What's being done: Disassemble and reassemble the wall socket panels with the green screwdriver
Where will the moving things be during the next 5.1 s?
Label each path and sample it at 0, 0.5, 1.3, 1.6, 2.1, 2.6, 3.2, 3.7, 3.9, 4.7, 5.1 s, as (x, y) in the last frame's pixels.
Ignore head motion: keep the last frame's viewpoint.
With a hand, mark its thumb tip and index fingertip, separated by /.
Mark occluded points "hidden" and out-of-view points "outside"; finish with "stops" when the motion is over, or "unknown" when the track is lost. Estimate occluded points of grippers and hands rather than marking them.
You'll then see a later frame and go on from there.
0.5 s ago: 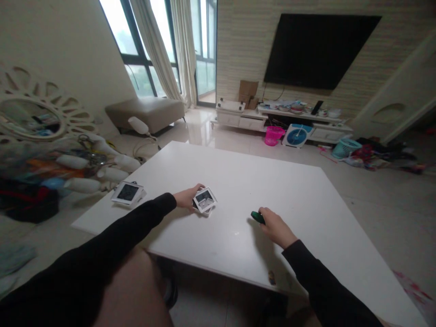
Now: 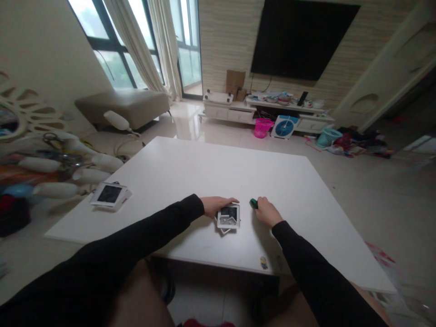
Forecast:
green screwdriver: (257, 207) (257, 206) (257, 202) (253, 198) stops
white square cover frame: (229, 215) (237, 217) (218, 194) (210, 204) (205, 203) stops
black socket module: (229, 213) (238, 214) (233, 211) (233, 211) (233, 211) (233, 211) (234, 219) (233, 220) (233, 220) (229, 205) (221, 200)
white socket back box: (227, 226) (236, 224) (231, 224) (231, 224) (231, 224) (234, 227) (230, 230) (229, 231) (229, 231) (229, 227) (229, 227)
white rocker plates: (228, 221) (236, 220) (233, 222) (231, 221) (232, 223) (253, 198) (242, 209) (243, 207) (239, 205) stops
left hand: (218, 221)/(239, 203) (230, 233)/(242, 206) (215, 207)/(217, 181) (206, 216)/(209, 194) (201, 216)/(208, 195) (219, 232)/(227, 222) (222, 241)/(224, 231) (221, 239)/(225, 230) (222, 238)/(225, 230) (224, 216)/(223, 201) (218, 200)/(215, 200)
right hand: (259, 209)/(258, 205) (259, 208)/(258, 204) (250, 198)/(253, 193) (237, 219)/(237, 218) (237, 224)/(237, 226) (260, 197)/(260, 198) (250, 208)/(248, 209) (250, 211)/(248, 211) (241, 209)/(244, 214) (237, 208)/(239, 212) (238, 212)/(236, 209)

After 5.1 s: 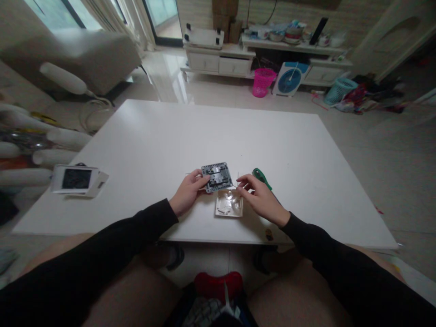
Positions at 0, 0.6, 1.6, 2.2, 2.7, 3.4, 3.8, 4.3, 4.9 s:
white socket back box: (229, 203) (229, 203) (229, 203) (227, 206) (223, 207) (219, 203) (219, 203) (230, 198) (243, 188)
left hand: (213, 176)/(210, 176) (206, 173)/(204, 174) (205, 183)/(205, 175) (217, 212)/(218, 210) (213, 219)/(218, 214) (217, 184)/(219, 200) (218, 185)/(220, 200) (222, 196)/(222, 189) (211, 199)/(216, 196)
right hand: (239, 188)/(236, 185) (245, 191)/(236, 184) (253, 187)/(244, 185) (251, 186)/(245, 185) (246, 198)/(243, 198) (232, 187)/(230, 195) (229, 189)/(228, 193) (236, 202)/(236, 183) (251, 199)/(243, 177)

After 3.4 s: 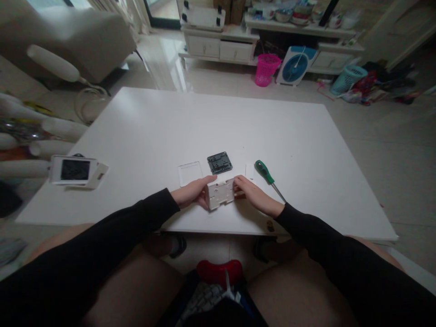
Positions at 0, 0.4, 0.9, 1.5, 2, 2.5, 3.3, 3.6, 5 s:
black socket module: (219, 163) (219, 163) (219, 163) (219, 163) (219, 163) (219, 163) (219, 163) (220, 163) (225, 192)
white socket back box: (221, 194) (221, 194) (232, 190) (245, 180) (268, 150) (256, 162) (227, 194) (222, 193) (220, 186)
small metal screw: hidden hidden hidden (214, 187) hidden hidden hidden hidden (186, 172)
left hand: (218, 176)/(220, 192) (219, 176)/(221, 192) (225, 187)/(224, 181) (213, 190)/(217, 188) (197, 177)/(199, 171) (195, 180)/(197, 182) (194, 171)/(194, 167) (214, 173)/(217, 162) (216, 182)/(233, 188)
right hand: (234, 179)/(232, 187) (231, 181)/(230, 185) (238, 194)/(238, 175) (254, 190)/(246, 168) (264, 165)/(280, 142) (255, 174)/(263, 155) (236, 207)/(227, 187) (229, 208)/(221, 186) (236, 190)/(236, 190)

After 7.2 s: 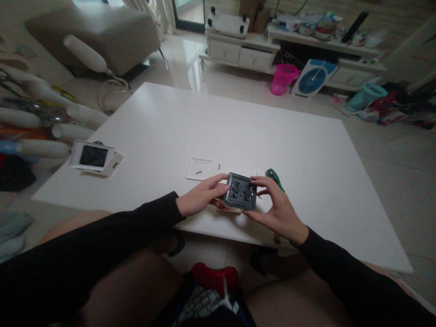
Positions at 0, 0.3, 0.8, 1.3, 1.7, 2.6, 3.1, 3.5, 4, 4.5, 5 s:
green screwdriver: (279, 185) (279, 185) (279, 185) (279, 185) (279, 185) (279, 185) (280, 184) (280, 186) (280, 184) (275, 178) (250, 197)
black socket module: (241, 192) (238, 194) (232, 199) stops
small metal screw: (219, 167) (219, 167) (219, 167) (219, 167) (219, 167) (219, 167) (218, 164) hidden hidden hidden (246, 202)
left hand: (233, 188)/(237, 183) (223, 196)/(224, 180) (219, 214)/(230, 189) (220, 213)/(230, 189) (222, 213)/(231, 189) (223, 203)/(228, 177) (217, 169)/(220, 166) (219, 169)/(219, 172) (212, 172)/(220, 170) (225, 172)/(229, 176) (253, 208)/(251, 208)
right hand: (246, 211)/(250, 184) (244, 208)/(246, 187) (236, 215)/(238, 193) (237, 215)/(235, 194) (239, 212)/(237, 194) (239, 206)/(241, 190) (277, 185)/(276, 180) (278, 190)/(278, 184) (279, 187)/(277, 178) (267, 179)/(271, 169) (246, 207)/(252, 204)

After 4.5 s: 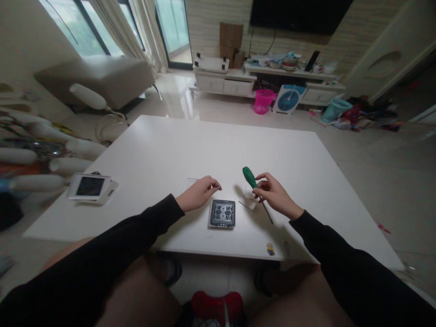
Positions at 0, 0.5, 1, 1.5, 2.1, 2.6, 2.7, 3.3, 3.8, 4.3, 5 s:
green screwdriver: (256, 189) (232, 209) (223, 212) (226, 218) (228, 222) (207, 184) (206, 180) (204, 181) (208, 183) (210, 185) (209, 188)
left hand: (215, 189)/(220, 191) (237, 219)/(238, 219) (236, 222)/(236, 220) (237, 228)/(237, 228) (239, 229)/(243, 220) (215, 189)/(209, 181) (214, 188)/(207, 182) (215, 190)/(205, 188) (217, 192)/(208, 189) (218, 195)/(208, 199) (218, 198)/(207, 203)
right hand: (252, 191)/(256, 181) (232, 218)/(239, 215) (235, 216)/(235, 213) (233, 220)/(232, 221) (239, 214)/(235, 216) (232, 218)/(232, 215) (231, 221)/(232, 216) (230, 222)/(233, 218) (230, 222)/(233, 219) (229, 223)/(233, 219) (229, 229)/(230, 221)

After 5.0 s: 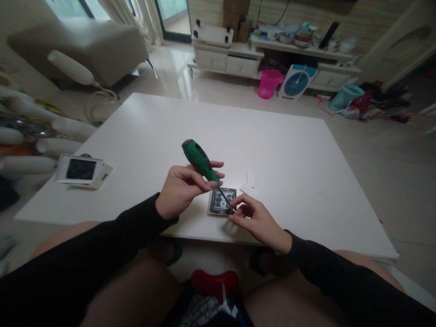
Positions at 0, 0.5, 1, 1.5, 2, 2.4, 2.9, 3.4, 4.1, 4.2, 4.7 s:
green screwdriver: (211, 174) (207, 172) (207, 174) (210, 181) (208, 177) (205, 171) (208, 174) (212, 176) (214, 179) (215, 180) (217, 184)
black socket module: (222, 202) (224, 201) (220, 202) (214, 206) (213, 205) (221, 188) (218, 190) (219, 190) (222, 192) stops
white socket back box: (221, 205) (223, 205) (219, 206) (214, 210) (213, 209) (220, 192) (218, 194) (220, 195) (222, 197) stops
left hand: (220, 185)/(207, 191) (216, 184)/(200, 190) (216, 185)/(199, 195) (218, 192)/(207, 200) (217, 189)/(211, 192) (216, 179)/(207, 189) (222, 183)/(217, 178) (224, 184)/(219, 184) (225, 188)/(222, 186) (225, 190)/(222, 190) (226, 193)/(229, 181)
right hand: (229, 218)/(231, 209) (228, 220)/(232, 190) (222, 219)/(226, 191) (215, 222)/(220, 193) (217, 219)/(221, 191) (222, 201)/(229, 176) (220, 204)/(227, 177) stops

